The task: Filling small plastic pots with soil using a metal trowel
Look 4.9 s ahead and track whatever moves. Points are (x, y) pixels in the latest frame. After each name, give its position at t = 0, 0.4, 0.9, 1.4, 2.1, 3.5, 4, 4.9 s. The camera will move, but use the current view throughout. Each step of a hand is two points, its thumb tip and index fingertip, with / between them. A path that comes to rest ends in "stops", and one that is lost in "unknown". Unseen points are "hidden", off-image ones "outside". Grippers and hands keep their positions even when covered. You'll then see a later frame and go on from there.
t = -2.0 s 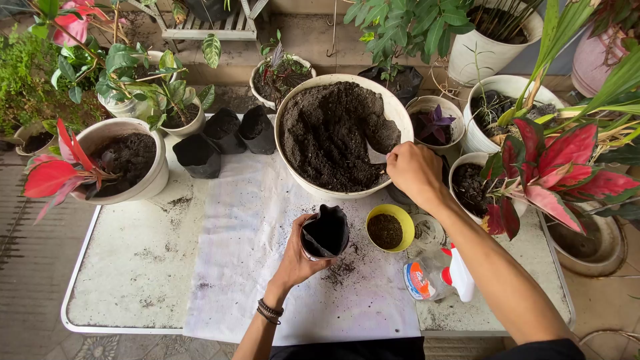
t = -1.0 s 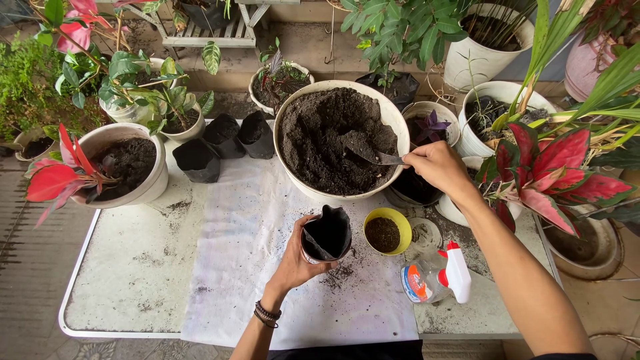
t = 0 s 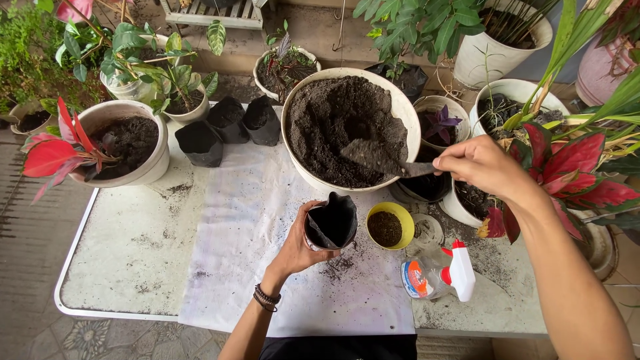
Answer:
metal trowel: (392, 163) (386, 217) (362, 235) (356, 235) (401, 150) (391, 153) (392, 149) (381, 230)
small pot with black plastic liner: (330, 224) (332, 227) (336, 235) (332, 232) (319, 229) (331, 230) (335, 226) (347, 229)
left hand: (339, 254)/(324, 205) (342, 255)/(326, 206) (343, 267)/(326, 215) (344, 263)/(327, 213) (332, 260)/(311, 211) (341, 263)/(325, 211) (346, 262)/(333, 208) (355, 263)/(344, 207)
right hand: (436, 164)/(434, 175) (423, 207)/(431, 223) (377, 215)/(398, 230) (379, 214)/(398, 231) (422, 156)/(429, 167) (412, 155)/(417, 162) (427, 152)/(425, 159) (396, 216)/(426, 230)

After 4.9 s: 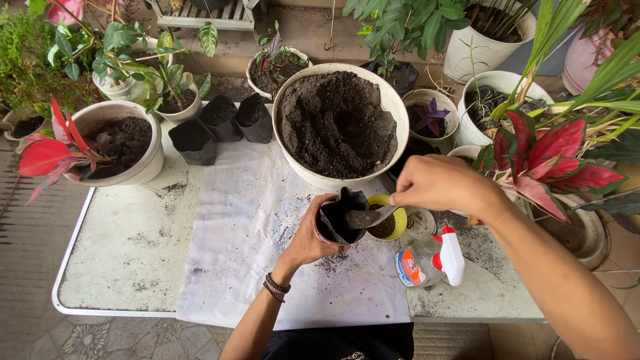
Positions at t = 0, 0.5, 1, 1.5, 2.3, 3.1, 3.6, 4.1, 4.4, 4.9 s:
metal trowel: (373, 216) (362, 213) (403, 156) (382, 142) (386, 136) (384, 156) (370, 216) (355, 222) (342, 221) (354, 213)
small pot with black plastic liner: (341, 218) (337, 216) (323, 219) (321, 215) (325, 216) (330, 208) (333, 215) (333, 219) (334, 221) (335, 227)
left hand: (349, 250)/(338, 196) (347, 248)/(331, 195) (333, 247)/(315, 199) (333, 245)/(315, 197) (335, 246)/(318, 196) (339, 238)/(325, 190) (343, 246)/(328, 194) (344, 249)/(326, 199) (344, 249)/(325, 201) (342, 255)/(327, 206)
right hand: (387, 201)/(416, 214) (375, 192)/(401, 209) (437, 146)/(448, 157) (391, 155)/(397, 165) (415, 141)/(416, 148) (426, 156)/(425, 163) (399, 202)/(413, 219) (371, 196)/(397, 209) (357, 198)/(381, 210) (371, 184)/(387, 202)

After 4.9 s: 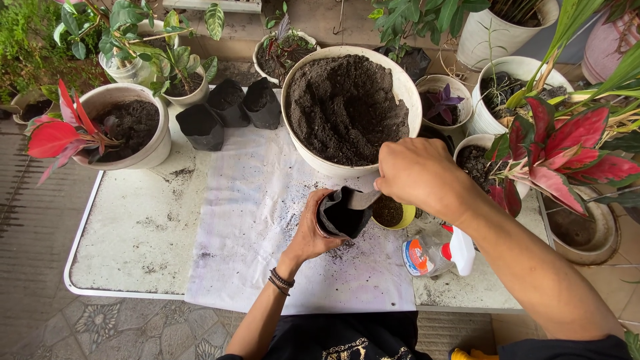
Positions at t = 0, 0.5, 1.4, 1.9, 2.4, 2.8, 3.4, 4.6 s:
metal trowel: (363, 200) (353, 217) (353, 217) (352, 209) (351, 217) (391, 154) (372, 133) (374, 148)
small pot with black plastic liner: (343, 214) (340, 212) (339, 213) (343, 216) (341, 216) (327, 211) stops
left hand: (349, 242)/(334, 193) (351, 241)/(333, 194) (351, 241)/(328, 190) (350, 248)/(329, 194) (348, 247)/(327, 193) (336, 238)/(315, 192) stops
right hand: (382, 171)/(398, 189) (366, 198)/(379, 209) (376, 204)/(394, 219) (370, 190)/(386, 208) (364, 195)/(381, 209) (427, 144)/(435, 157) (390, 146)/(397, 150) (397, 146)/(397, 145)

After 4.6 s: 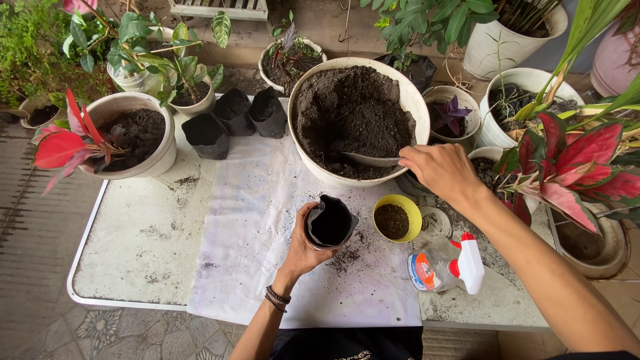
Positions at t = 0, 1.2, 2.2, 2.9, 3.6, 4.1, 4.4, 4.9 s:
metal trowel: (379, 160) (382, 151) (398, 157) (369, 219) (395, 200) (401, 140) (388, 155) (393, 143)
small pot with black plastic liner: (329, 223) (335, 220) (343, 208) (343, 217) (336, 217) stops
left hand: (344, 253)/(318, 204) (349, 250)/(324, 199) (352, 237)/(333, 189) (352, 248)/(332, 194) stops
right hand: (403, 159)/(402, 158) (401, 149)/(401, 156) (435, 156)/(438, 164) (391, 204)/(409, 216) (438, 183)/(447, 201) (413, 151)/(421, 157) (395, 156)/(398, 163) (422, 148)/(421, 152)

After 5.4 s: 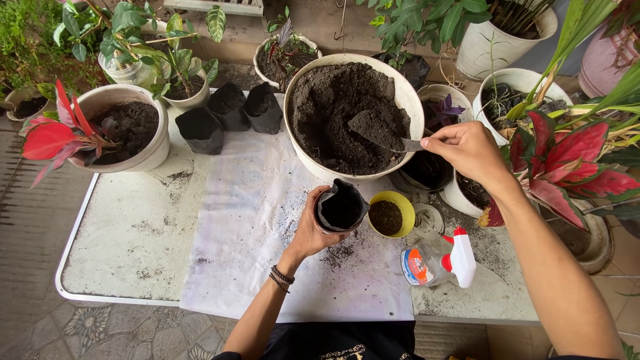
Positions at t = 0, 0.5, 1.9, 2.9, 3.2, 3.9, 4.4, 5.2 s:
metal trowel: (392, 139) (400, 186) (370, 213) (367, 143) (368, 147) (384, 138) (390, 191) (374, 216)
right hand: (426, 143)/(422, 147) (430, 184)/(428, 185) (391, 190)/(419, 204) (381, 152)/(384, 160) (383, 151)/(383, 158) (419, 145)/(415, 150) (428, 192)/(428, 198) (392, 197)/(409, 211)

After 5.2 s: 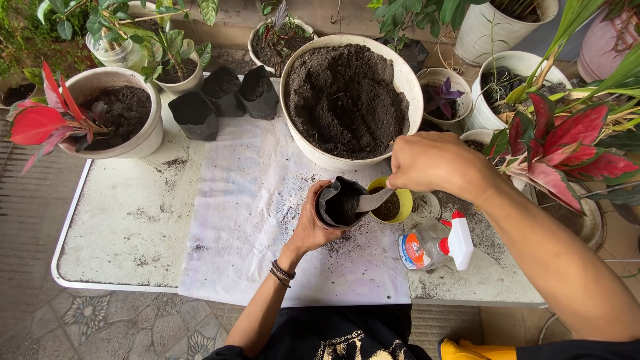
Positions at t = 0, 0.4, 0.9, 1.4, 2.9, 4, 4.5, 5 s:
metal trowel: (372, 200) (370, 195) (367, 199) (405, 109) (397, 119) (375, 203) (373, 203) (364, 208)
small pot with black plastic liner: (341, 204) (339, 203) (338, 204) (328, 199) (340, 195) (346, 205) stops
left hand: (350, 231)/(330, 181) (350, 231)/(328, 181) (349, 232)/(327, 180) (338, 225)/(316, 180) (351, 224)/(329, 175) (356, 235)/(336, 183) (355, 237)/(336, 184) (351, 236)/(331, 185)
right hand: (389, 181)/(406, 194) (394, 182)/(424, 200) (393, 181)/(424, 195) (434, 108)/(437, 116) (434, 126)/(430, 131) (398, 187)/(413, 199) (395, 181)/(420, 193) (394, 190)/(422, 207)

